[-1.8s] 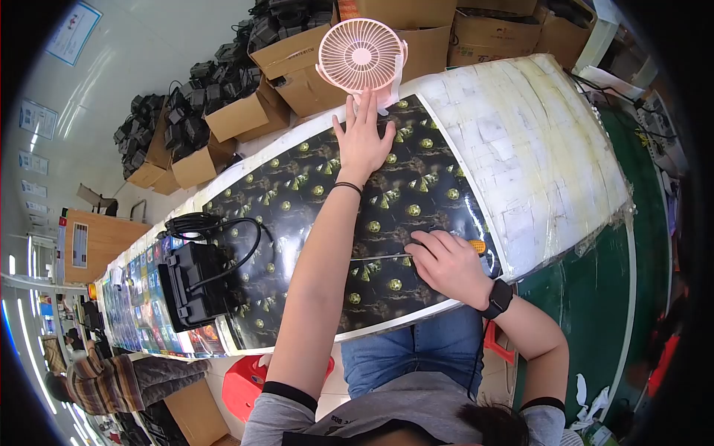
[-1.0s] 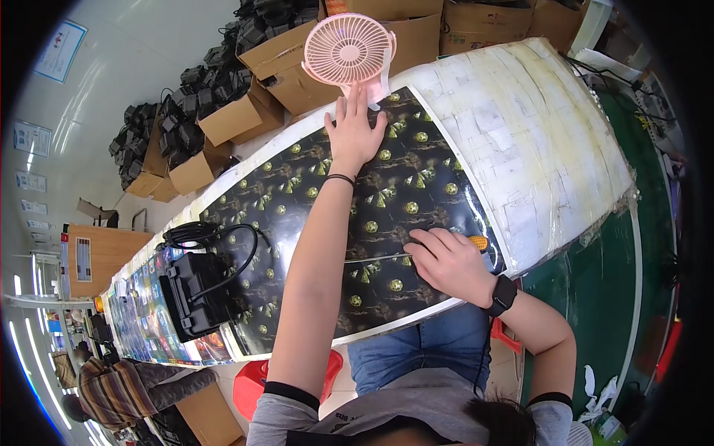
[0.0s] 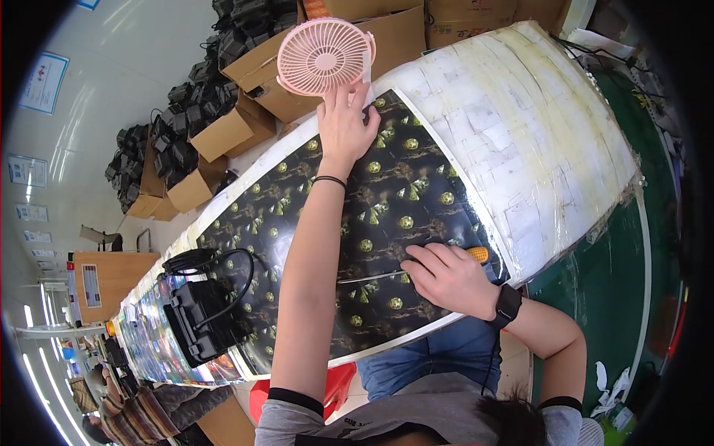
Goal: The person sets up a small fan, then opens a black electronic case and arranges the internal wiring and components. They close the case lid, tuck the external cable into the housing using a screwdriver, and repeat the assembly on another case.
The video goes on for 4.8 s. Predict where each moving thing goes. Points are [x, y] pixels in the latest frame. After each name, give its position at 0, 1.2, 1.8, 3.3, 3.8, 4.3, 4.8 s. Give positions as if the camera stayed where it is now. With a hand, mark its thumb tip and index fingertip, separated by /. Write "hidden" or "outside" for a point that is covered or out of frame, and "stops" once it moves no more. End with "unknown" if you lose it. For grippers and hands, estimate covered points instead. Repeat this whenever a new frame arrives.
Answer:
right hand: [419, 277]/[411, 263] [419, 278]/[412, 262] [417, 275]/[411, 263] [370, 83]/[377, 80] [372, 68]/[375, 60] [376, 71]/[370, 49] [378, 75]/[364, 48]

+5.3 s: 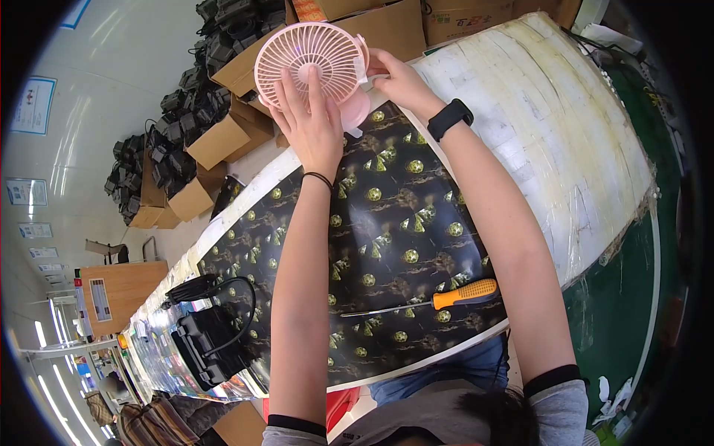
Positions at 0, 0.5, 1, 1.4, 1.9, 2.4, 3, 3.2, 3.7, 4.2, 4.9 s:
white paper strip: [354, 132] [354, 132] [354, 132] [354, 132] [354, 132] [354, 132] [354, 132] [354, 132] [345, 124] [329, 122] [302, 133]
right hand: [374, 77]/[361, 52] [369, 74]/[363, 57] [371, 77]/[367, 59] [369, 75]/[370, 62] [373, 75]/[372, 65] [380, 65]/[392, 64] [462, 195]/[473, 199] [462, 201]/[468, 206] [462, 203]/[462, 205] stops

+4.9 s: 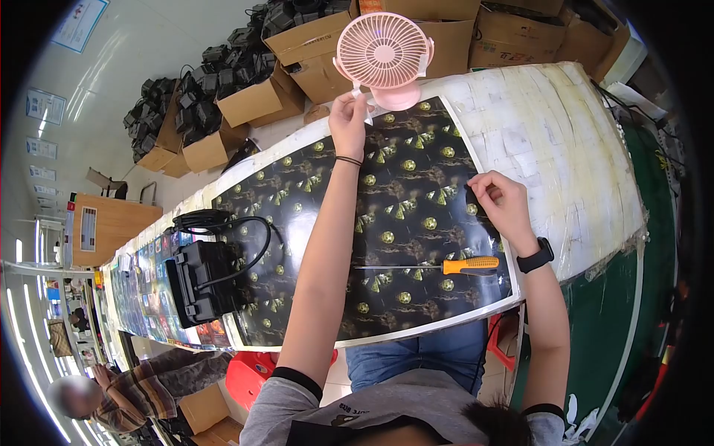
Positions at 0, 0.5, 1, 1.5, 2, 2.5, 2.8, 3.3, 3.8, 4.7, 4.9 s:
white paper strip: [361, 100] [357, 86] [348, 83] [348, 80] [348, 80] [350, 88] [351, 89] [352, 85] stops
left hand: [359, 95]/[360, 94] [356, 93]/[354, 95] [343, 83]/[347, 84] [346, 78]/[349, 84] [346, 72]/[355, 93] [339, 66]/[361, 94] [347, 75]/[352, 88] [360, 92]/[351, 89] [363, 87]/[358, 91] [366, 99]/[364, 87] [366, 99]/[364, 88]

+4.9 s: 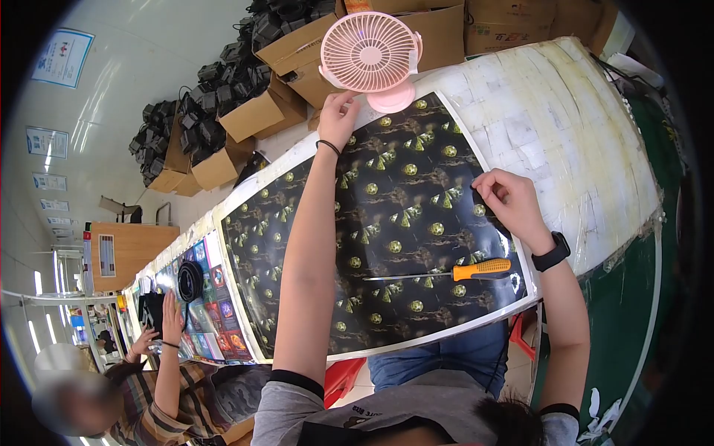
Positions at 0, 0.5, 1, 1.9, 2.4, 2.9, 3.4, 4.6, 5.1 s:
white paper strip: [344, 89] [335, 85] [336, 82] [326, 74] [329, 79] [328, 79] [329, 79] hidden hidden
left hand: [359, 104]/[356, 93] [369, 105]/[364, 97] [367, 103]/[359, 95] [352, 100]/[327, 70] [357, 109]/[333, 79] [358, 110]/[332, 82] [355, 110]/[340, 89] [338, 213]/[339, 201] [384, 445]/[377, 435]

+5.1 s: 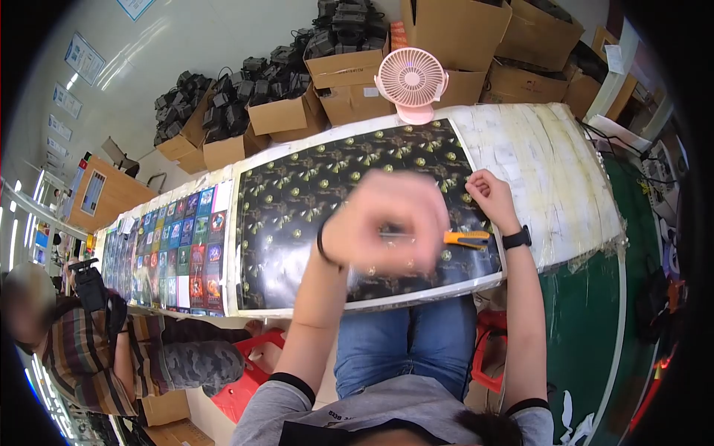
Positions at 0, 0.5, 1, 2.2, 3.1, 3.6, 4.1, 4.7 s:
orange-handled screwdriver: [445, 236] [445, 236] [445, 236] [445, 236] [444, 192] [526, 154] [493, 148] [636, 212]
left hand: [425, 259]/[416, 256] [325, 418]/[357, 427] [226, 411]/[237, 435] [354, 388]/[356, 391] [329, 400]/[350, 390] [331, 409]/[359, 393] [419, 385]/[442, 354] [518, 229]/[505, 243]
right hand: [468, 185]/[472, 183] [466, 184]/[469, 182] [467, 184]/[470, 182] [467, 185]/[470, 182] [454, 207]/[457, 195] [511, 160]/[515, 154] [492, 161]/[496, 158] [630, 197]/[626, 201]

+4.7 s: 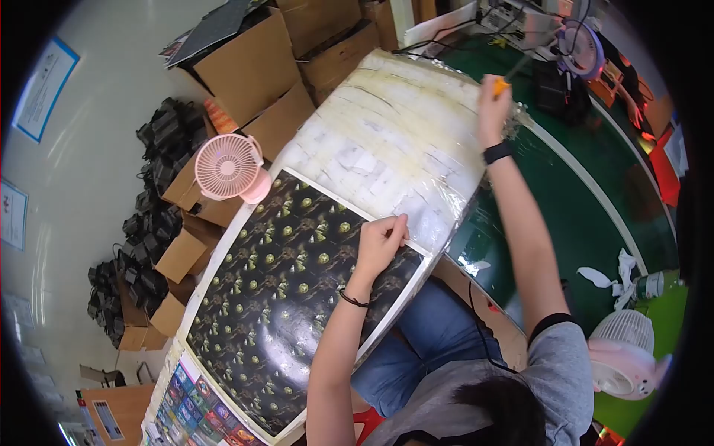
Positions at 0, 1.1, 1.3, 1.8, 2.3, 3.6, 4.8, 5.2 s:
orange-handled screwdriver: [505, 80] [524, 77] [496, 106] [378, 202] [383, 224] [376, 223] [372, 247] [370, 247]
black hinged electronic case with red wire: [553, 89] [494, 112] [419, 177] [272, 336] [299, 313] [335, 277] [317, 314] [321, 308]
coiled black cable: hidden hidden hidden [261, 387] [261, 387] [277, 376] [214, 368] [214, 368]
left hand: [405, 216]/[405, 235] [375, 211]/[387, 225] [340, 230]/[344, 226] [272, 373]/[251, 367] [337, 352]/[330, 353] [299, 377]/[266, 382] [363, 359]/[363, 352] [356, 350]/[335, 344]
right hand: [488, 74]/[489, 80] [500, 74]/[512, 81] [455, 118]/[473, 124] [358, 231]/[358, 229] [369, 222]/[349, 219] [382, 241]/[364, 220] [371, 275]/[349, 248] [370, 275]/[350, 249]

